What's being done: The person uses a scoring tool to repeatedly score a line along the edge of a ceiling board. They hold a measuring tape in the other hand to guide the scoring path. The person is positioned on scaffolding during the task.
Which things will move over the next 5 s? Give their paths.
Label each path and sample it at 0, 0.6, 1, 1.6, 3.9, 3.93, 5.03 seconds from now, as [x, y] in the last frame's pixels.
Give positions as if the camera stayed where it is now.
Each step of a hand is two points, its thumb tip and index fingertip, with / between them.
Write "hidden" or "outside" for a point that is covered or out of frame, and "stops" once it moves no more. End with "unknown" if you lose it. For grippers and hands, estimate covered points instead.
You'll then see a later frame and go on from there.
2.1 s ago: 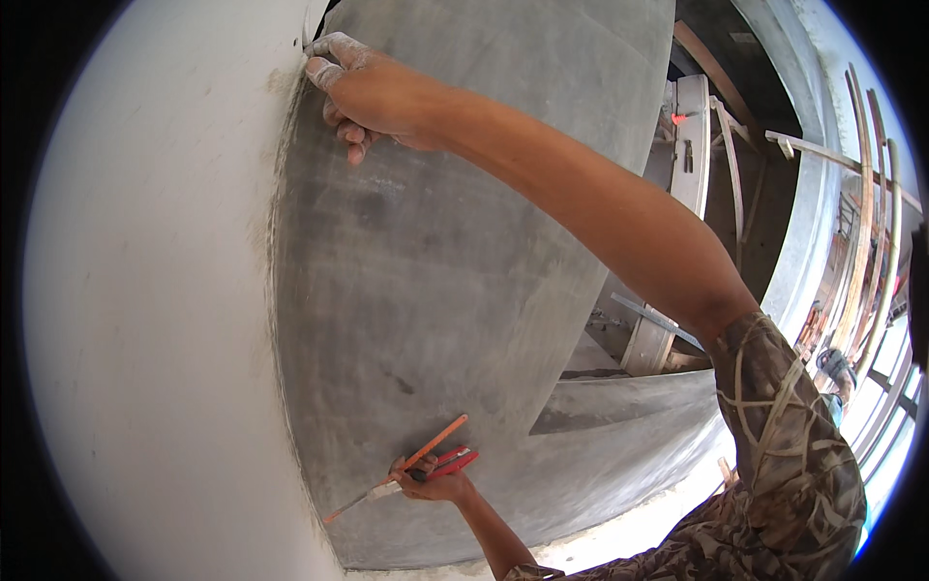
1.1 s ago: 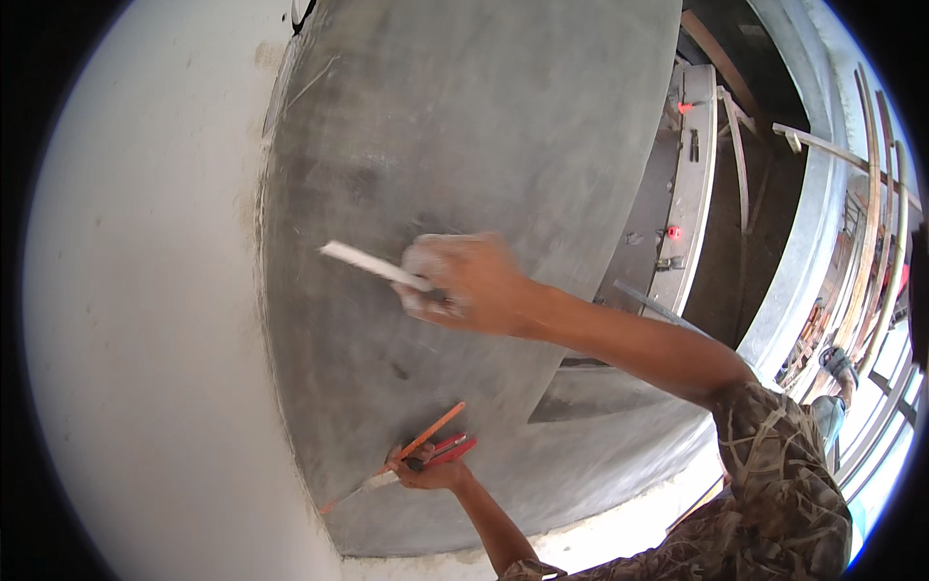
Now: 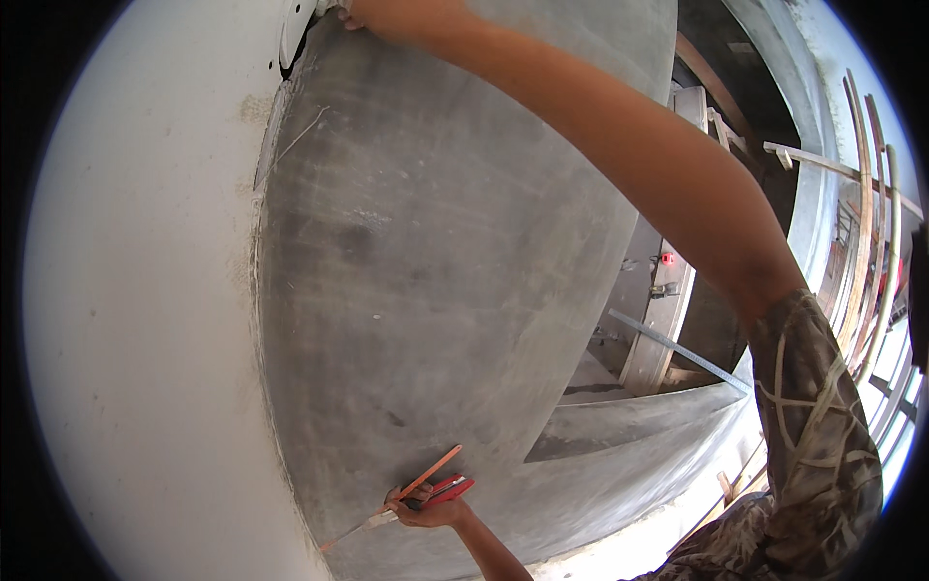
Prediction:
orange hacksaw blade: [395, 500] [396, 502] [398, 505] [396, 509] [439, 493] [437, 495] [413, 508]
left hand: [387, 504]/[402, 491] [387, 507]/[406, 494] [389, 507]/[399, 496] [384, 513]/[391, 502] [388, 511]/[406, 489] [389, 510]/[407, 491] [401, 511]/[421, 503]
right hand: outside [443, 103]/[401, 64] [575, 299]/[538, 268] [584, 320]/[554, 297] [834, 428]/[843, 411] [829, 423]/[841, 394] [652, 457]/[646, 455]

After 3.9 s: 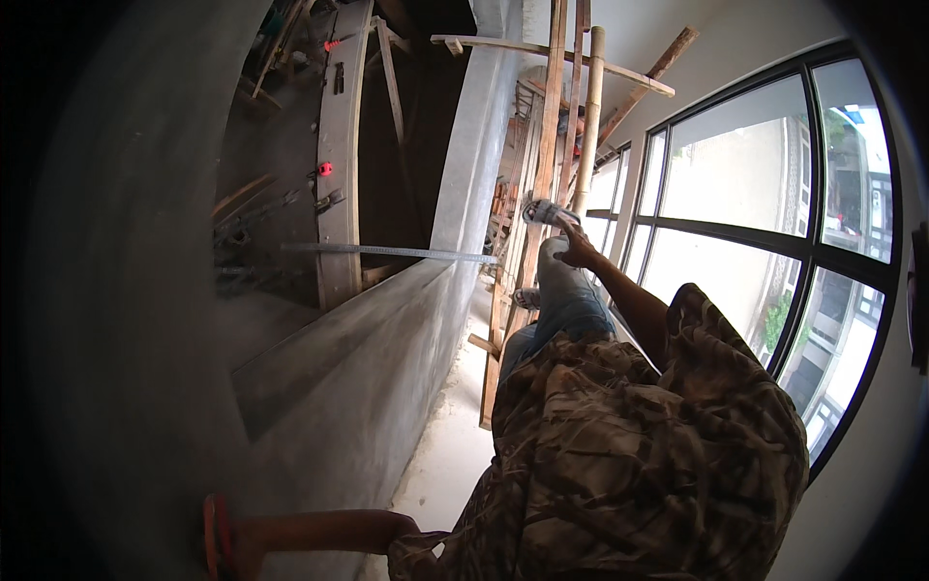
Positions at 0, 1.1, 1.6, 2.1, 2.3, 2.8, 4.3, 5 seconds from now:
red utility knife: [213, 536] [236, 551] [237, 538] [297, 456] [283, 474] [302, 451] hidden hidden
orange hacksaw blade: [228, 535] [224, 568] [217, 547] [242, 438] [241, 455] [258, 437] [207, 554] [202, 550]
left hand: outside/[206, 553] [221, 580]/[224, 557] [210, 557]/[212, 536] [291, 430]/[301, 425] [279, 447]/[300, 438] [297, 441]/[317, 433] [228, 549]/[231, 545] [220, 546]/[228, 541]
right hand: [555, 245]/[556, 218] [376, 355]/[370, 357] [338, 407]/[330, 405] [322, 402]/[292, 387] [328, 398]/[297, 387] [356, 455]/[351, 452] unknown

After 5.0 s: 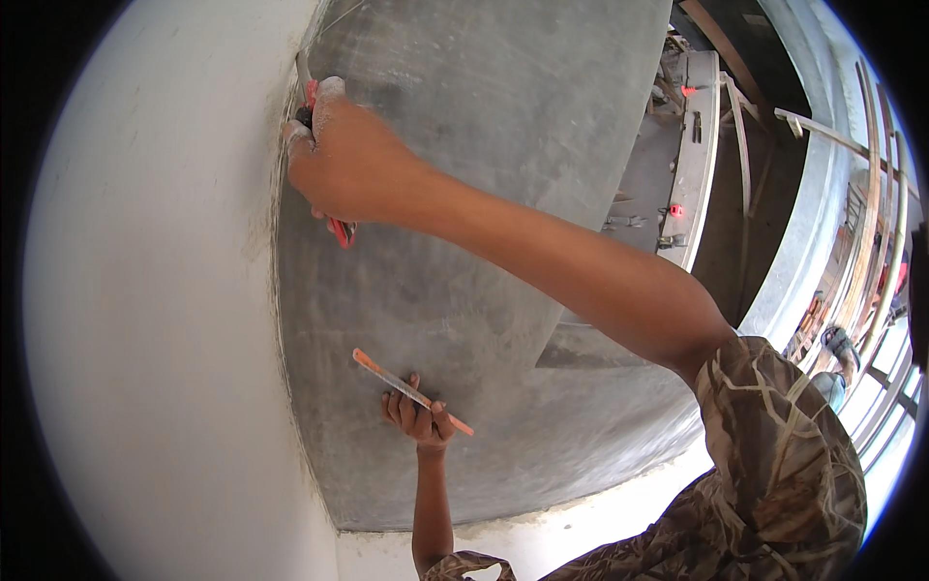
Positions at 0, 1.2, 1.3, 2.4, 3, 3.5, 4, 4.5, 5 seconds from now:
red utility knife: [322, 153] [331, 149] [306, 161] [388, 116] [355, 102] [498, 197] [582, 237] [361, 122] [308, 150]
thin curled white board strip: [287, 105] [287, 105] [287, 105] [287, 105] [295, 124] [429, 181] hidden hidden hidden
right hand: [299, 145]/[324, 135] [296, 119]/[309, 124] [282, 125]/[305, 120] [400, 128]/[395, 105] [350, 92]/[338, 89] [503, 200]/[471, 181] [576, 261]/[577, 225] [330, 100]/[353, 113] [287, 149]/[330, 95]

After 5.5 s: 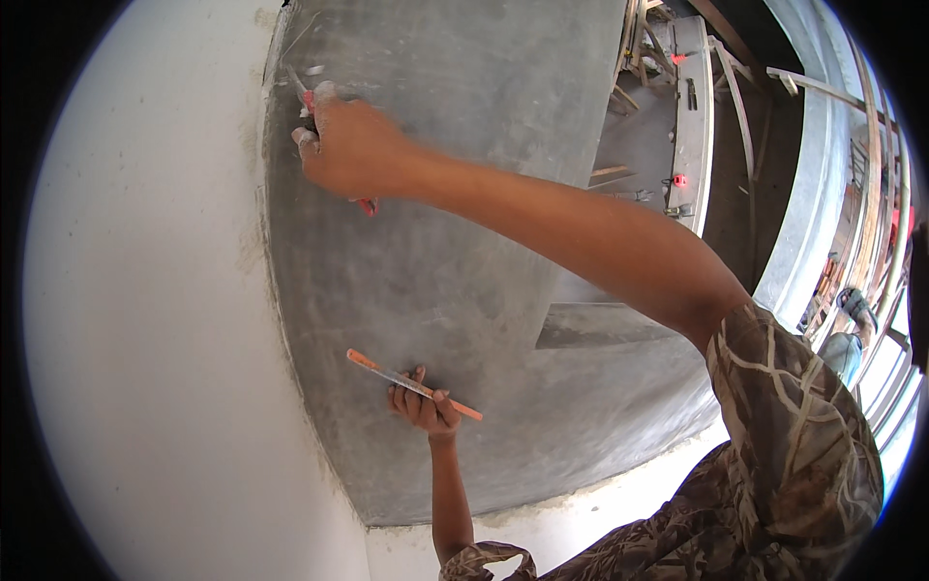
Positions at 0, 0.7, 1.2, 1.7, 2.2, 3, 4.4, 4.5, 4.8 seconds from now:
red utility knife: [330, 142] [316, 141] [294, 172] [324, 159] [324, 153] [318, 157] [300, 155] [309, 149] [312, 164]
right hand: [310, 142]/[328, 125] [308, 154]/[322, 118] [278, 182]/[297, 143] [295, 160]/[313, 143] [289, 146]/[310, 135] [287, 147]/[313, 142] [293, 170]/[305, 129] [300, 159]/[307, 115] [288, 166]/[307, 151]

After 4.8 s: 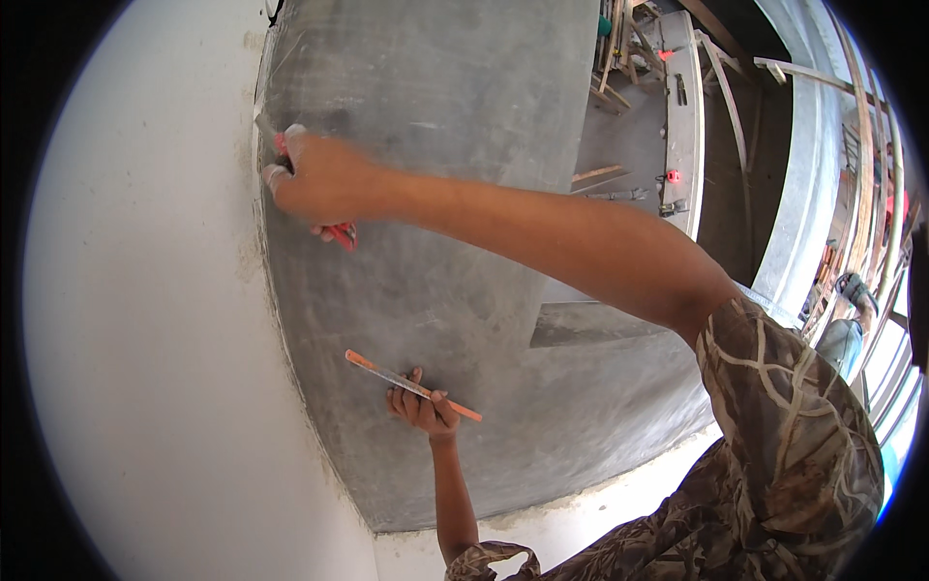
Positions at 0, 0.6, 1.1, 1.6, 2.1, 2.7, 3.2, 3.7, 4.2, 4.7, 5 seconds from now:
red utility knife: [305, 177] [304, 162] [293, 179] [299, 203] [307, 228] [298, 171] [316, 238] [344, 275] [318, 234] [307, 195] [325, 203]
orange hacksaw blade: [414, 386] [411, 391] [413, 396] [413, 402] [414, 411] [417, 411] [420, 408] [444, 415] [421, 409] [419, 404] [421, 399]
left hand: [435, 392]/[441, 399] [434, 394]/[441, 400] [437, 402]/[434, 399] [438, 409]/[416, 391] [443, 412]/[419, 394] [442, 418]/[412, 401] [446, 409]/[420, 391] stops
right hand: [281, 179]/[300, 165] [282, 152]/[297, 143] [270, 179]/[285, 174] [278, 197]/[291, 193] [301, 213]/[314, 214] [287, 176]/[300, 183] [309, 232]/[316, 222] [319, 261]/[324, 249] [302, 230]/[310, 220] [291, 209]/[305, 201] [299, 207]/[317, 200]

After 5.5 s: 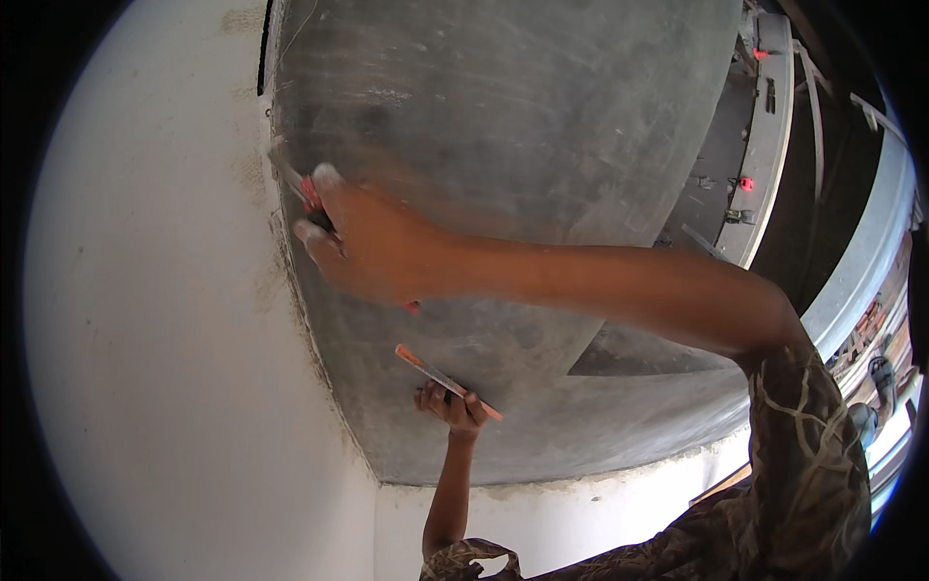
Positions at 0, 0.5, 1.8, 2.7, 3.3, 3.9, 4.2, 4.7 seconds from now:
red utility knife: [337, 229] [339, 186] [681, 373] hidden [885, 439] hidden [877, 436] [825, 419]
orange hacksaw blade: [449, 383] [449, 381] [427, 380] [454, 403] [477, 417] [481, 416] stops
left hand: [469, 399]/[457, 383] [470, 396]/[461, 384] [446, 389]/[448, 379] [454, 403]/[454, 389] [440, 408]/[447, 396] [424, 410]/[437, 405] [430, 410]/[438, 398] [458, 418]/[465, 398]
right hand: [320, 235]/[345, 224] [305, 184]/[339, 189] [667, 378]/[674, 370] unknown

